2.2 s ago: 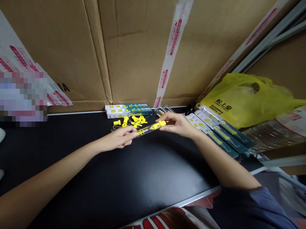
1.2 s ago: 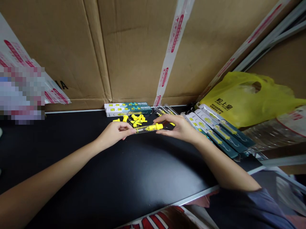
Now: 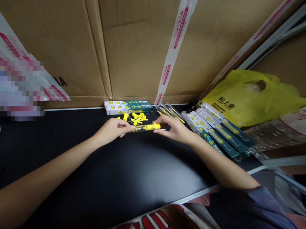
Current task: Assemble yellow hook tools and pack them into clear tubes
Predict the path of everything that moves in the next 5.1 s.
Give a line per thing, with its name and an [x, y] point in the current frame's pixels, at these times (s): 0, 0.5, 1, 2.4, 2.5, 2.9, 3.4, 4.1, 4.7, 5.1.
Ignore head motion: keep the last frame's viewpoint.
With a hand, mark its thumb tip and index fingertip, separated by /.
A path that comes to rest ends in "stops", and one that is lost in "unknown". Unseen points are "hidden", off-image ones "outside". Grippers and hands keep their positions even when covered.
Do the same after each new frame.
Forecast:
yellow and clear hook tool: [137, 128] [138, 128] [137, 130] [134, 130] [134, 131] [136, 135] [138, 140] [138, 140] [137, 142] [142, 134]
left hand: [136, 127]/[129, 134] [137, 128]/[132, 134] [135, 128]/[131, 136] [133, 129]/[128, 137] [133, 129]/[128, 137] [137, 133]/[133, 142] [141, 135]/[141, 149] [142, 136]/[142, 149] [141, 135]/[143, 152] [143, 135]/[139, 145]
right hand: [154, 132]/[154, 126] [156, 132]/[154, 124] [154, 133]/[152, 126] [151, 134]/[149, 128] [150, 135]/[149, 128] [153, 132]/[150, 134] [157, 133]/[149, 124] [159, 128]/[155, 121] [158, 130]/[154, 125] [156, 129]/[150, 124]

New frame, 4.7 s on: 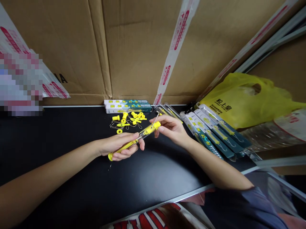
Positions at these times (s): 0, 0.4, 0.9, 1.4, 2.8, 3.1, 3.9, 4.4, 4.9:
yellow and clear hook tool: [136, 140] [140, 133] [135, 141] [134, 141] [136, 131] [136, 132] [136, 136] [135, 139] [134, 138]
left hand: [140, 133]/[141, 150] [142, 133]/[138, 143] [139, 137]/[136, 149] [140, 139]/[133, 148] [137, 136]/[133, 132] [141, 138]/[136, 132] [138, 140]/[131, 137] [140, 143]/[131, 147] [138, 142]/[130, 145]
right hand: [157, 129]/[152, 124] [154, 128]/[149, 123] [152, 138]/[150, 130] [148, 137]/[147, 136] [149, 132]/[153, 120] [150, 136]/[147, 127] [147, 140]/[147, 133] [146, 144]/[148, 137] [146, 143]/[149, 137]

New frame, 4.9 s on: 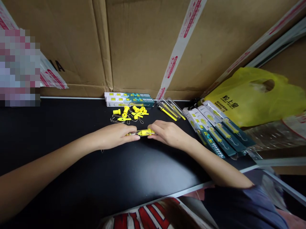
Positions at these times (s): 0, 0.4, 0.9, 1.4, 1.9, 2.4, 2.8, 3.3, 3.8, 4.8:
yellow and clear hook tool: [135, 133] [135, 132] [142, 132] [133, 118] [128, 114] [127, 115] [133, 118] [141, 132] [143, 135] [140, 145]
left hand: [140, 138]/[131, 141] [142, 137]/[132, 138] [146, 132]/[147, 136] [140, 118]/[137, 118] [137, 113]/[132, 113] [139, 117]/[130, 116] [141, 123]/[139, 121] [147, 135]/[147, 137] [149, 136]/[149, 139] [149, 139]/[151, 149]
right hand: [148, 139]/[150, 133] [149, 135]/[148, 129] [157, 122]/[157, 113] [154, 123]/[156, 105] [140, 141]/[135, 146] [141, 142]/[145, 147] [139, 148]/[148, 148] [157, 128]/[170, 114] [156, 129]/[154, 123] [160, 139]/[155, 131]

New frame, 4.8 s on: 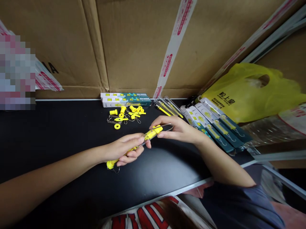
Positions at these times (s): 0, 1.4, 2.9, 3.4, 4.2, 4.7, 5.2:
yellow and clear hook tool: [137, 145] [136, 133] [150, 128] [152, 126] [152, 129] stops
left hand: [146, 138]/[148, 148] [143, 136]/[140, 135] [146, 141]/[147, 143] [145, 141]/[148, 140] [146, 141]/[148, 144] [147, 141]/[142, 144] [146, 139]/[143, 144]
right hand: [157, 138]/[152, 130] [154, 135]/[158, 129] [167, 102]/[170, 101] [171, 98]/[171, 101] [171, 99]/[171, 103] [171, 103]/[173, 102] [170, 108]/[163, 112]

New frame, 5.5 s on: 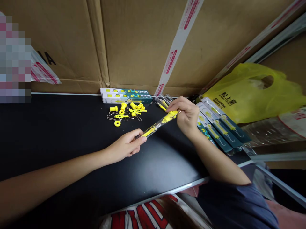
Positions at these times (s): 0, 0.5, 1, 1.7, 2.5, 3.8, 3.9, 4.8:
yellow and clear hook tool: [154, 127] [162, 125] [163, 125] [144, 122] [147, 122] [152, 128] [152, 128] [149, 132]
left hand: [148, 137]/[144, 142] [148, 138]/[147, 139] [148, 140]/[147, 141] [144, 132]/[137, 138] [143, 135]/[138, 136] [142, 131]/[143, 148] [142, 131]/[143, 148] [143, 134]/[143, 146]
right hand: [175, 107]/[166, 114] [185, 96]/[190, 98] [186, 98]/[190, 97] [165, 110]/[163, 108] [174, 105]/[183, 104] [162, 124]/[161, 110] [167, 118]/[161, 109] [170, 112]/[162, 113]

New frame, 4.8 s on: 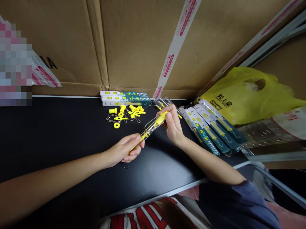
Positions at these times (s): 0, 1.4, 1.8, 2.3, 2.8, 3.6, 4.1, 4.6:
yellow and clear hook tool: [147, 133] [136, 112] [123, 97] [120, 130] [122, 137] [132, 149] [130, 148] [127, 145]
long white and teal product box: [199, 130] [204, 125] [166, 129] [162, 134] [160, 138] [165, 143] [167, 143] [174, 137]
left hand: [142, 136]/[142, 147] [137, 121]/[133, 116] [117, 98]/[121, 104] [121, 132]/[111, 142] [124, 133]/[122, 145] [133, 145]/[128, 162] [132, 142]/[126, 159] [130, 142]/[126, 155]
right hand: [168, 113]/[160, 115] [195, 115]/[203, 114] [160, 133]/[159, 128] [148, 138]/[148, 130] [146, 142]/[140, 132] [137, 161]/[135, 150] [140, 152]/[138, 148] [152, 142]/[150, 130]

